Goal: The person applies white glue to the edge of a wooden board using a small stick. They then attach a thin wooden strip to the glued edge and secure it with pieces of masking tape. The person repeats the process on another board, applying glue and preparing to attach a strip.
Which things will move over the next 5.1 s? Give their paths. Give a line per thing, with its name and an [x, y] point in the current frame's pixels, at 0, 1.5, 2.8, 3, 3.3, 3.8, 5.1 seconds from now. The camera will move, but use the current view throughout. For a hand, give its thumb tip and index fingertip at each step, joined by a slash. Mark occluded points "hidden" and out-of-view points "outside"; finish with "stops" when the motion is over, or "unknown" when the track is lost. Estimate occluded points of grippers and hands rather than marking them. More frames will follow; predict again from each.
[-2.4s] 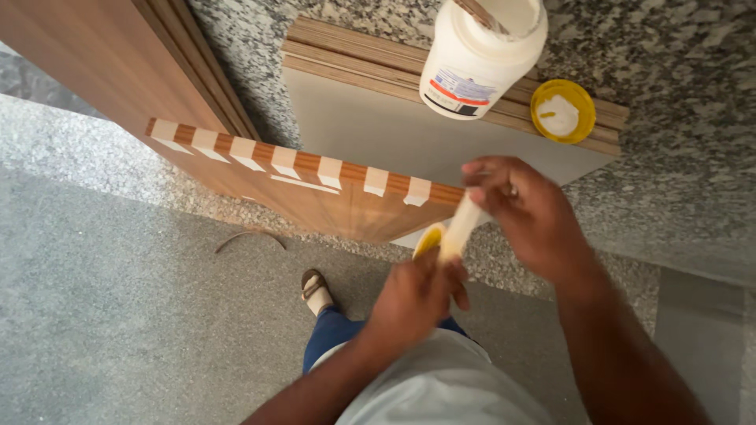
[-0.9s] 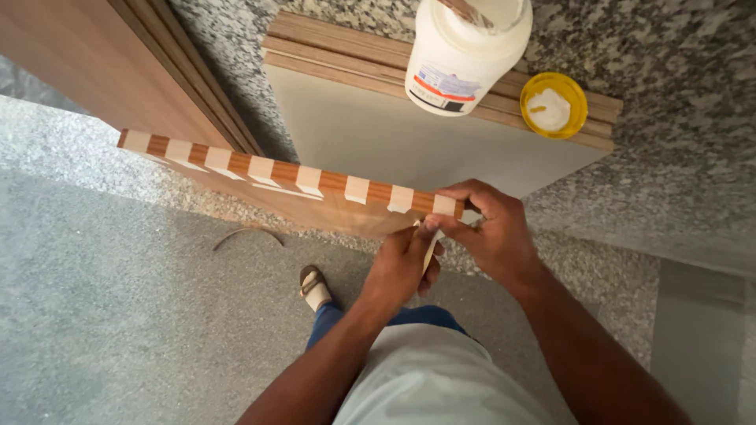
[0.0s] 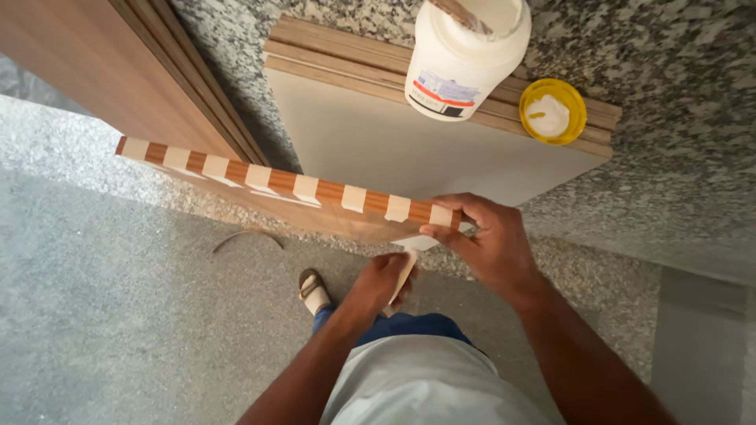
wood-grain board: [307, 203] [311, 203] [315, 209] [255, 192] [208, 194] [193, 211] [290, 331]
masking tape roll: [403, 274] [83, 168] [337, 63] stops
left hand: [404, 255]/[411, 277] [135, 168]/[111, 141] [348, 171]/[352, 122] [372, 246]/[377, 186] [353, 239]/[362, 197] [291, 285]/[312, 254] [126, 330]/[116, 311]
right hand: [426, 231]/[434, 202] [467, 202]/[438, 197] [483, 222]/[450, 207] [424, 229]/[436, 206] [343, 244]/[373, 187] [279, 240]/[291, 217] [423, 337]/[443, 328]

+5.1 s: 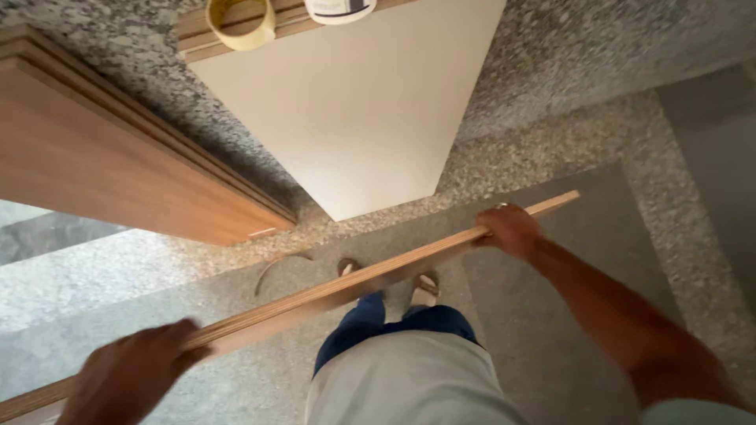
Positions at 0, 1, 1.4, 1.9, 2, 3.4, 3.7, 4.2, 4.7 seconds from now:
wood-grain board: [343, 293] [619, 83] [567, 164] [380, 175] [370, 177] [341, 156] [353, 156] [356, 155] [347, 152]
left hand: [205, 355]/[190, 348] [544, 97]/[504, 89] [455, 164]/[464, 144] [276, 160]/[272, 155] [268, 160]/[264, 155] [427, 142]/[391, 70] [220, 162]/[118, 133] [569, 141]/[529, 58] [512, 135]/[487, 63]
right hand: [462, 245]/[476, 228] [398, 242]/[408, 225] outside/[750, 226] [673, 47]/[591, 94] [657, 46]/[580, 88] [520, 41]/[493, 59] [522, 36]/[492, 54] [511, 65]/[453, 64] [499, 63]/[469, 55]

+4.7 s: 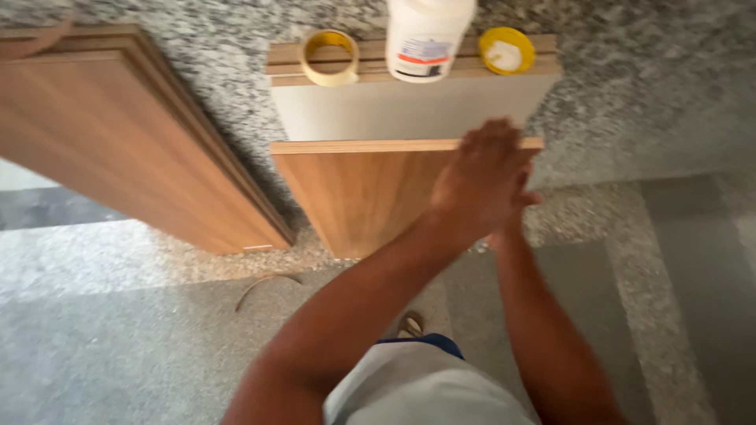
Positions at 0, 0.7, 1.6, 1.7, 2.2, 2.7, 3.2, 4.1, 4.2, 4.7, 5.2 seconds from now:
wood-grain board: [384, 191] [399, 180] [382, 182] [384, 179] [392, 184] [401, 185] [405, 184] [392, 177] [393, 177] [400, 177] [401, 177]
small wooden glue stick: outside outside outside outside outside outside [371, 36] [260, 154] [265, 156] [298, 169] [296, 164]
left hand: [535, 204]/[521, 141] [386, 190]/[364, 125] [251, 187]/[218, 147] [249, 154]/[213, 118] [399, 6]/outside outside [343, 65]/[356, 41] [280, 197]/[259, 179] [282, 198]/[260, 179] [307, 216]/[285, 196] [300, 221]/[289, 196]
right hand: [533, 144]/[502, 130] [425, 173]/[436, 128] [490, 167]/[515, 128] [485, 157]/[512, 122] [476, 160]/[507, 133] [476, 162]/[500, 133] [478, 164]/[496, 132] [476, 152]/[497, 121] [476, 152]/[497, 121] [476, 156]/[497, 126] [475, 157]/[495, 127]

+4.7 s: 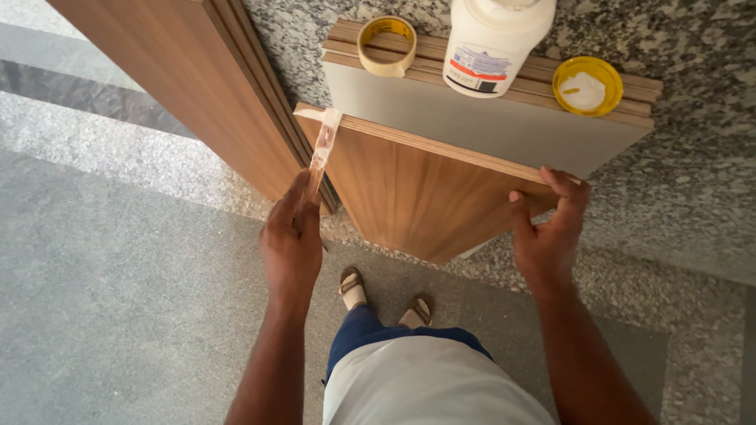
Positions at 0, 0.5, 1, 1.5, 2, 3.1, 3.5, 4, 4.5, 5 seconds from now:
wood-grain board: [423, 191] [424, 191] [422, 190] [423, 191] [422, 197] [421, 199] [420, 200] [422, 204] [419, 204] [417, 207]
small wooden glue stick: [323, 151] [318, 147] [265, 115] [350, 178] [327, 145] [370, 135] [373, 177] [407, 161] [348, 169] [306, 132]
left hand: [314, 199]/[303, 173] [301, 201]/[301, 175] [252, 163]/[244, 141] [315, 227]/[316, 198] [305, 187]/[307, 170] [351, 192]/[349, 172] [345, 227]/[346, 205] [381, 219]/[381, 196] [338, 222]/[335, 200] [296, 182]/[295, 167]
right hand: [513, 196]/[546, 172] [511, 198]/[543, 172] [511, 199]/[543, 175] [512, 201]/[543, 177] [509, 210]/[541, 187] [509, 212]/[540, 190] [509, 211]/[540, 189] [509, 215]/[540, 193] [507, 216]/[539, 194] [506, 222]/[537, 199]

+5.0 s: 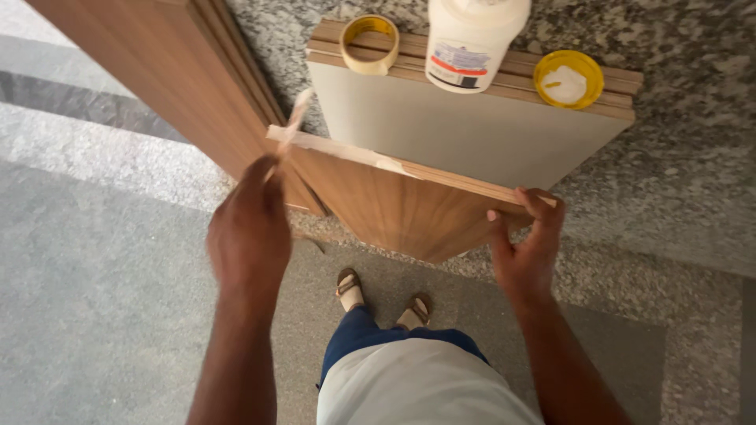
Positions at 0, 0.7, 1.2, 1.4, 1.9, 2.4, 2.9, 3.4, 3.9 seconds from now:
small wooden glue stick: [289, 130] [406, 180] [412, 196] [457, 200] [418, 193] [464, 194] [443, 188] [385, 176] [317, 161]
left hand: [280, 180]/[280, 165] [389, 233]/[385, 207] [387, 247]/[389, 226] [410, 255]/[418, 232] [394, 254]/[397, 232] [435, 254]/[435, 228] [398, 227]/[403, 206] [348, 205]/[350, 193] [303, 204]/[301, 188]
right hand: [493, 215]/[522, 191] [494, 216]/[523, 192] [496, 218]/[567, 192] [495, 221]/[578, 194] [492, 219]/[557, 186] [494, 220]/[560, 186] [493, 221]/[556, 186] [491, 221]/[552, 186] [493, 216]/[554, 180]

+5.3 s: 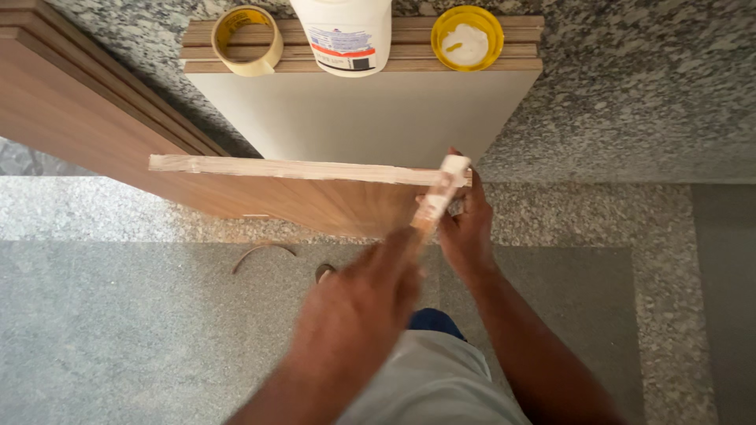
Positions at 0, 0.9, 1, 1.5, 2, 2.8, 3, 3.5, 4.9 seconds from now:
small wooden glue stick: [435, 203] [472, 210] [450, 211] [438, 186] [494, 221] [466, 233] [458, 224] [455, 234] [425, 231]
left hand: [416, 269]/[410, 240] [447, 276]/[441, 245] [435, 275]/[429, 243] [413, 236]/[403, 215] [460, 282]/[456, 248] [434, 294]/[428, 263] [440, 292]/[433, 258] [439, 304]/[432, 267] [363, 292]/[369, 269]

